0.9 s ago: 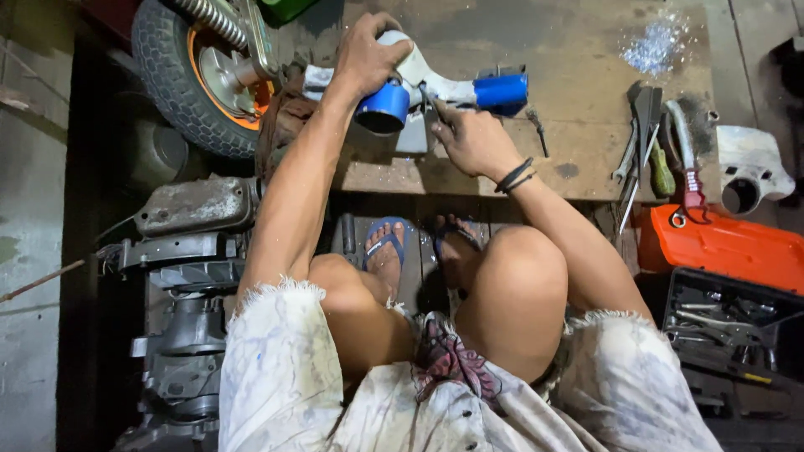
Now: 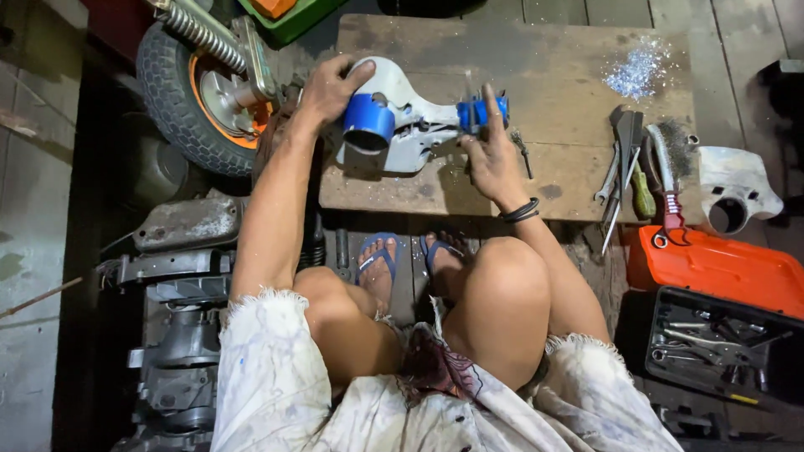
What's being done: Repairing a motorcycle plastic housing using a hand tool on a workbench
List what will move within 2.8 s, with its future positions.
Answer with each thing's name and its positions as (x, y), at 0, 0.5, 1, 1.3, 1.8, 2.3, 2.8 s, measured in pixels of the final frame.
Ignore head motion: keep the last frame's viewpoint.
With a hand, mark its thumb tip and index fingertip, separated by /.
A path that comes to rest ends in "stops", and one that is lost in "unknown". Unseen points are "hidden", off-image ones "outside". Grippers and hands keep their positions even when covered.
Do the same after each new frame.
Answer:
white and blue motorcycle handlebar housing: (394, 116) (413, 113) (416, 106) (405, 107) stops
black-handled hand tool: (475, 116) (503, 131) (510, 106) (495, 83) (478, 95) (476, 95) (483, 104)
left hand: (372, 66)/(354, 75) (400, 57)/(380, 76) (418, 52)/(397, 47) (406, 59)/(388, 45) stops
right hand: (467, 138)/(483, 88) (492, 128)/(497, 103) (485, 102)/(484, 107) (465, 81)/(467, 93) (456, 90)/(457, 99) stops

